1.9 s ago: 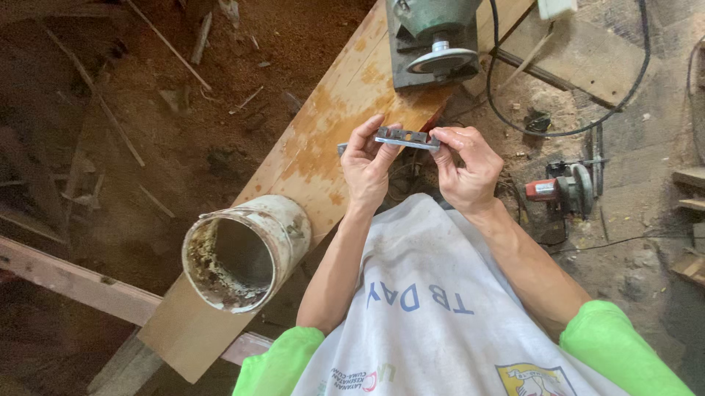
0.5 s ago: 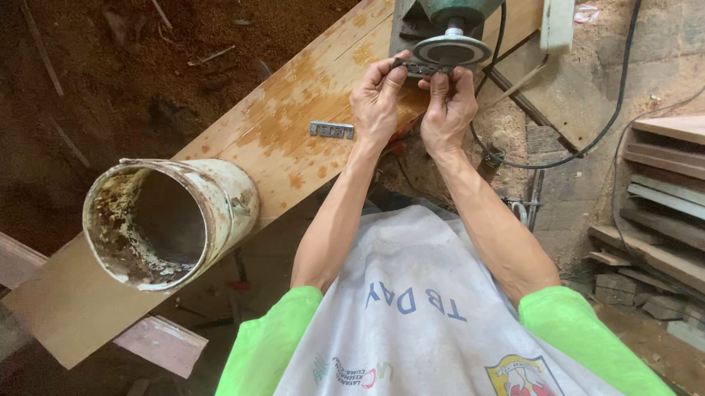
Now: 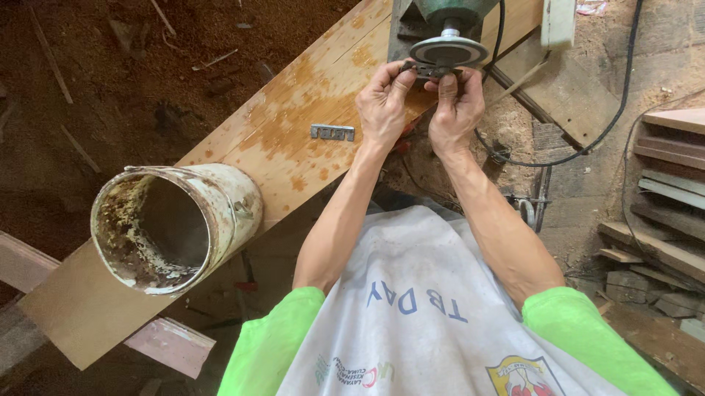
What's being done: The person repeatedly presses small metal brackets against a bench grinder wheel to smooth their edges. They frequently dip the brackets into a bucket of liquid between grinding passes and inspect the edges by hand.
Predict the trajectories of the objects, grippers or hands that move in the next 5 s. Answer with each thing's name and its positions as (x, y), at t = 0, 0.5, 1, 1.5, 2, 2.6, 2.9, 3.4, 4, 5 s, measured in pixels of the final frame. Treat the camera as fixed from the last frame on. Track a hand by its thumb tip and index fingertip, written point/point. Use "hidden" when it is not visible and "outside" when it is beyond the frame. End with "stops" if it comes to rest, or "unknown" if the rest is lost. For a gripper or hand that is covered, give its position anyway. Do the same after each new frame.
small slotted metal bracket: (431, 70) (418, 69) (421, 69) (429, 68) (425, 69) (424, 67) (430, 67) (394, 127) hidden (507, 101)
left hand: (411, 71)/(409, 61) (397, 69)/(401, 58) (399, 70)/(403, 62) (407, 71)/(406, 64) (403, 69)/(405, 62) (402, 69)/(404, 62) (407, 69)/(406, 61) (383, 127)/(376, 115) (322, 184)/(305, 177) (478, 103)/(474, 88)
right hand: (447, 74)/(447, 72) (434, 72)/(439, 77) (439, 71)/(440, 74) (444, 71)/(444, 71) (441, 71)/(443, 74) (440, 70)/(443, 74) (444, 69)/(445, 68) (405, 129)/(409, 119) (204, 246)/(198, 240) (531, 128)/(539, 112)

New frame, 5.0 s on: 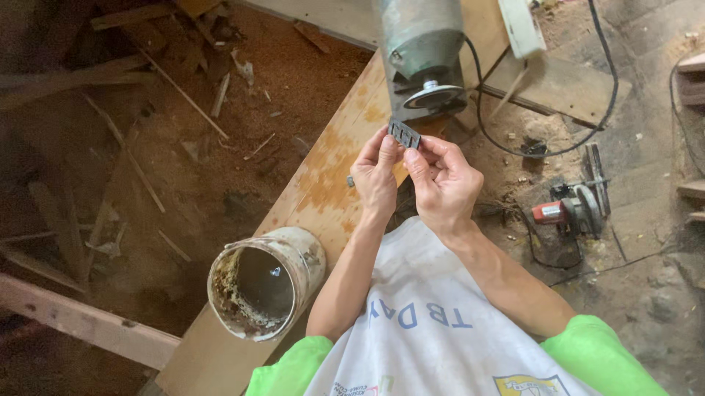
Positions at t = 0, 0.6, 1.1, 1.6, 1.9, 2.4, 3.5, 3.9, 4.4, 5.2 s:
small slotted metal bracket: (403, 134) (414, 137) (399, 155) (387, 152) (376, 131) (363, 112) (364, 109) (365, 110) (364, 110) (372, 106)
left hand: (389, 140)/(390, 126) (399, 142)/(397, 130) (383, 156)/(374, 140) (374, 156)/(366, 139) (365, 135)/(367, 130) (350, 118)/(353, 113) (350, 117)/(352, 111) (351, 116)/(353, 112) (348, 117)/(354, 114) (358, 115)/(360, 111)
right hand: (412, 156)/(419, 139) (422, 158)/(430, 141) (423, 156)/(426, 150) (406, 155)/(409, 145) (389, 129)/(393, 125) (374, 111)/(379, 110) (373, 109)/(378, 110) (375, 107)/(378, 109) (374, 107)/(379, 110) (383, 106)/(384, 108)

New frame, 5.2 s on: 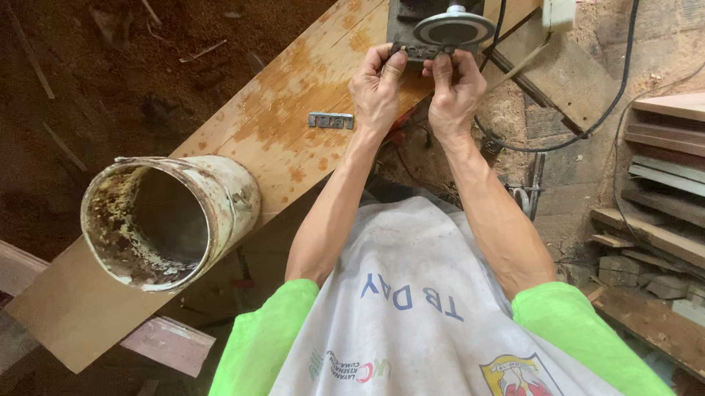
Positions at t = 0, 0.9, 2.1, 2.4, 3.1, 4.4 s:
small slotted metal bracket: (423, 52) (438, 101) (431, 122) (428, 120) (420, 68) (425, 63)
left hand: (400, 57)/(401, 53) (420, 105)/(422, 89) (413, 120)/(412, 93) (411, 119)/(410, 93) (401, 71)/(401, 57) (405, 65)/(404, 57)
right hand: (440, 57)/(437, 60) (448, 122)/(454, 107) (457, 127)/(470, 120) (454, 126)/(466, 118) (442, 72)/(442, 62) (443, 67)/(445, 66)

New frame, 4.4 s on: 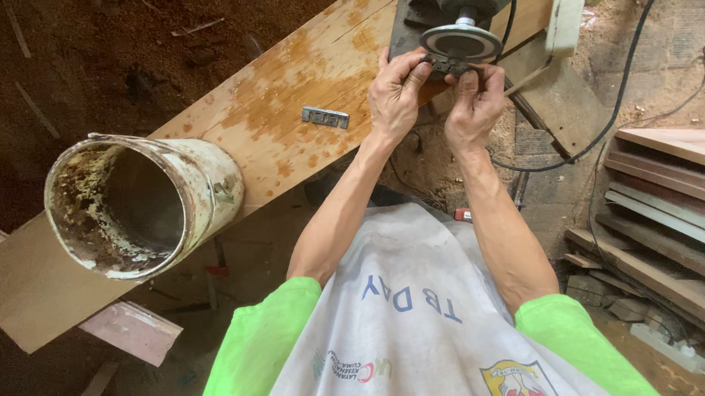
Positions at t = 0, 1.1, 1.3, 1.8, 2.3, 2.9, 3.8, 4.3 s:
small slotted metal bracket: (449, 66) (450, 66) (453, 66) (459, 70) (434, 83) (380, 106) (391, 106) (401, 105)
left hand: (428, 65)/(427, 57) (428, 64)/(430, 57) (430, 66)/(429, 56) (437, 68)/(435, 61) (409, 88)/(409, 71) (366, 111)/(366, 90) (376, 110)/(377, 90) (383, 109)/(387, 89)
right hand: (469, 72)/(468, 72) (468, 71)/(471, 72) (471, 69)/(472, 70) (479, 73)/(476, 75) (457, 81)/(459, 79) (382, 131)/(397, 113) (392, 131)/(406, 112) (402, 127)/(416, 110)

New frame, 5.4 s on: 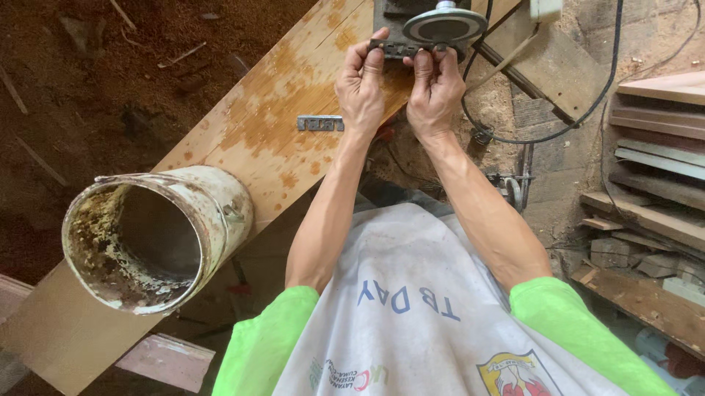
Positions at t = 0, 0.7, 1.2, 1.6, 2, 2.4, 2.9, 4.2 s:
small slotted metal bracket: (403, 49) (399, 48) (400, 47) (397, 49) (399, 49) (405, 57) (412, 96) hidden
left hand: (378, 51)/(382, 39) (376, 50)/(380, 38) (376, 50)/(381, 38) (374, 52)/(380, 42) (375, 53)/(381, 45) (387, 63)/(387, 49) (392, 99)/(393, 83) (331, 183)/(336, 178)
right hand: (421, 53)/(422, 53) (421, 49)/(423, 53) (421, 48)/(422, 57) (419, 48)/(420, 57) (421, 49)/(423, 60) (429, 57)/(425, 55) (420, 117)/(426, 105) (176, 236)/(153, 238)

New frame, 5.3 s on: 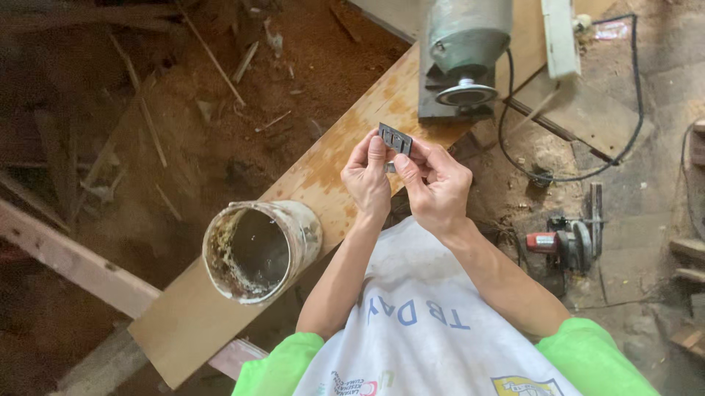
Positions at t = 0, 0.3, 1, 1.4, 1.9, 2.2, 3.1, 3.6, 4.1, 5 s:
small slotted metal bracket: (394, 139) (410, 136) (421, 142) (420, 146) (414, 146) (409, 139) (435, 102) stops
left hand: (378, 139)/(381, 130) (392, 136)/(395, 128) (397, 144)/(391, 134) (399, 149)/(394, 137) (397, 149)/(391, 138) (398, 144)/(395, 131) (416, 109)/(415, 99) stops
right hand: (403, 157)/(406, 136) (418, 153)/(424, 131) (442, 138)/(449, 132) (437, 142)/(444, 134) (428, 143)/(435, 135) (430, 139)/(433, 135) (452, 105)/(452, 99) stops

